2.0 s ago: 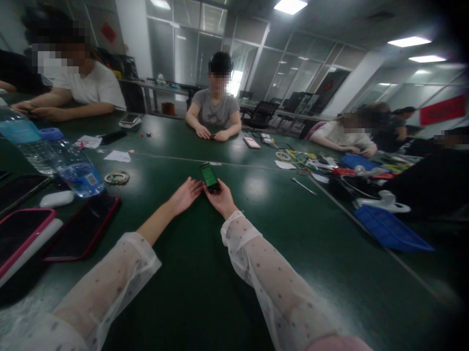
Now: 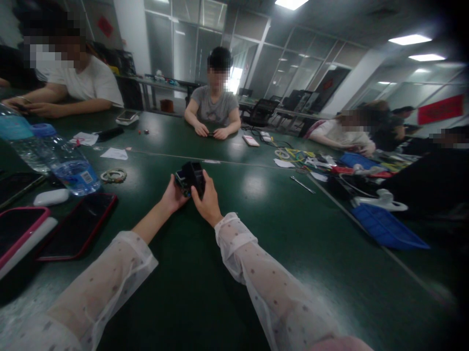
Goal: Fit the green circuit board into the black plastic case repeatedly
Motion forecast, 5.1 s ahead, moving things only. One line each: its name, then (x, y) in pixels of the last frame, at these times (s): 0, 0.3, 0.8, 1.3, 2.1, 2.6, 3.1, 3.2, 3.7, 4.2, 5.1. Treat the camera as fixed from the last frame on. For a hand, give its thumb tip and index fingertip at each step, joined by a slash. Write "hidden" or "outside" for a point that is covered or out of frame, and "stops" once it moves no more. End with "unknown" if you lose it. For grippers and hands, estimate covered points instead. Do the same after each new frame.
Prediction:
green circuit board: (182, 182) (185, 182) (184, 183) (185, 182) (190, 184) (192, 183) (191, 183) (191, 183) (202, 178) stops
black plastic case: (195, 177) (206, 178) (213, 176) (209, 177) (201, 178) (202, 178) (200, 178) (199, 178) (205, 184) (204, 184) (200, 184)
left hand: (175, 174)/(189, 173) (174, 174)/(188, 172) (174, 174)/(188, 172) (174, 174)/(189, 173) (183, 173)/(196, 174) (189, 178)/(195, 177) (193, 177)/(194, 178) (190, 175)/(193, 178) (197, 179)/(193, 171) (199, 185)/(188, 169) (203, 188)/(191, 166)
right hand: (194, 188)/(203, 170) (212, 178)/(213, 175) (221, 178)/(214, 177) (219, 178)/(214, 177) (208, 180)/(208, 176) (208, 180)/(207, 176) (205, 182)/(205, 175) (204, 183)/(205, 176) (213, 179)/(209, 180) stops

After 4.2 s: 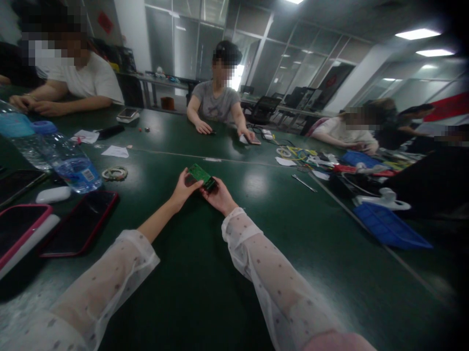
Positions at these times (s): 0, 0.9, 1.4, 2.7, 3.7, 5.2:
black plastic case: (205, 182) (201, 182) (205, 183) (204, 185) (203, 177) (188, 184)
left hand: (201, 183)/(189, 167) (204, 187)/(192, 164) (206, 186)/(196, 166) (191, 175)/(188, 167) (184, 170)/(194, 173) (180, 171)/(196, 174)
right hand: (212, 177)/(207, 179) (210, 178)/(207, 179) (211, 179)/(207, 179) (210, 179)/(201, 180) (209, 179)/(208, 172) (184, 196)/(193, 174)

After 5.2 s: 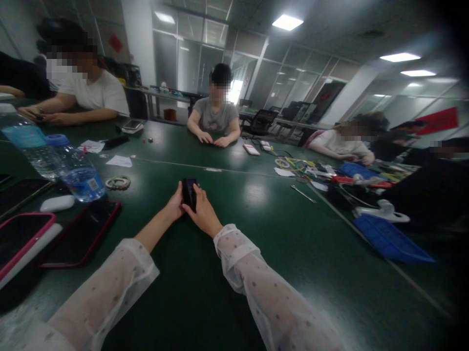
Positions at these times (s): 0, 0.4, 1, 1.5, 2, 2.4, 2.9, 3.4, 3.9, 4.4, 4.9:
green circuit board: hidden (183, 190) (188, 191) (187, 191) (188, 190) (187, 191) (187, 192) (189, 191) (192, 191) (194, 190) (192, 194)
black plastic case: (189, 193) (192, 190) (209, 186) (211, 186) (210, 185) (210, 185) (213, 187) (210, 187) (206, 187) (204, 187) (201, 189)
left hand: (182, 181)/(197, 184) (179, 181)/(195, 183) (179, 182)/(194, 180) (180, 182)/(194, 182) (181, 181)/(194, 181) (180, 182)/(194, 181) (180, 181)/(193, 181) (180, 182)/(192, 181) (187, 181)/(197, 183) (188, 181)/(196, 184) (193, 180)/(189, 186)
right hand: (185, 205)/(194, 184) (192, 200)/(199, 181) (217, 185)/(210, 185) (218, 186)/(211, 185) (217, 185)/(211, 184) (218, 186)/(213, 184) (221, 186)/(214, 185) (217, 188)/(216, 186) (211, 189)/(211, 183) (208, 190)/(208, 183) (206, 191)/(206, 184)

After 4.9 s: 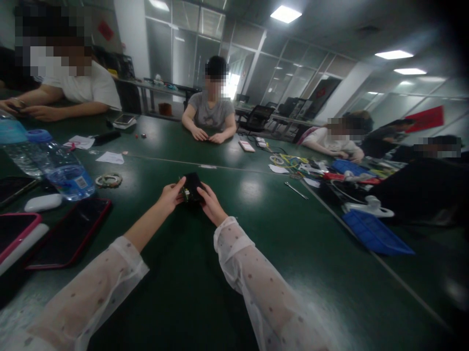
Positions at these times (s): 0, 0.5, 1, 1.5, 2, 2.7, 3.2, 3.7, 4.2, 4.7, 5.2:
green circuit board: (185, 192) (201, 185) (197, 185) (188, 190) (185, 190) stops
black plastic case: (194, 186) (204, 192) (201, 191) (194, 187) (185, 190) (204, 181) (201, 183) (196, 185) (196, 185) (199, 184) (201, 183)
left hand: (186, 177)/(182, 184) (195, 183)/(190, 177) (177, 182)/(187, 180) (179, 179)/(194, 181) (175, 178)/(194, 183) (175, 180)/(189, 182) stops
right hand: (199, 189)/(199, 181) (209, 185)/(205, 184) (206, 185)/(203, 184) (196, 189)/(197, 181) (184, 200)/(188, 181) (202, 189)/(212, 174) (201, 190)/(205, 176) (198, 192)/(201, 178) (198, 192)/(201, 178) (200, 191)/(203, 177) (202, 190)/(205, 177)

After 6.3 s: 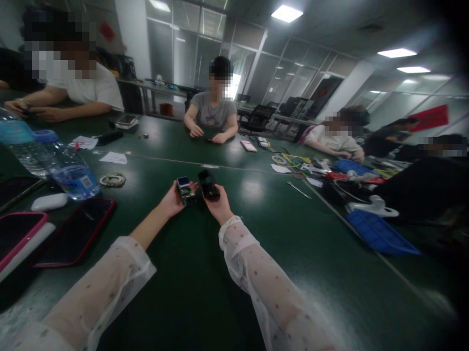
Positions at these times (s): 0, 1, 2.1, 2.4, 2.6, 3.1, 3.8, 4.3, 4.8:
green circuit board: (186, 190) (188, 192) (193, 187) (193, 187) (190, 187) (202, 184) (198, 196) hidden hidden
black plastic case: hidden (202, 189) (203, 186) (203, 186) (201, 187) (206, 192) (203, 195) (193, 208) (190, 210)
left hand: (177, 181)/(192, 181) (179, 181)/(193, 184) (193, 180)/(193, 182) (193, 180)/(192, 183) (194, 180)/(192, 184) (201, 184)/(193, 173) (191, 198)/(188, 185) (190, 217)/(193, 192) (185, 219)/(190, 193)

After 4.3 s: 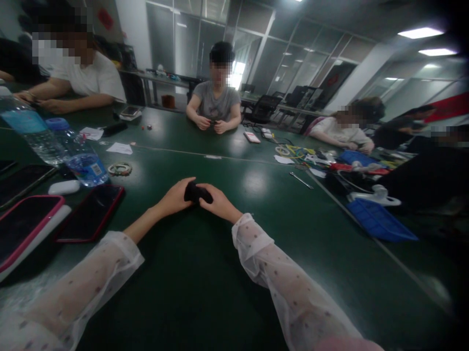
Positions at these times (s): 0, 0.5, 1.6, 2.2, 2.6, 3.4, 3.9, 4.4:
black plastic case: (198, 193) (195, 195) (215, 180) (225, 177) (219, 181) stops
right hand: (201, 201)/(197, 186) (201, 204)/(196, 188) (216, 190)/(224, 172) (227, 182)/(232, 170) (222, 187)/(224, 175) stops

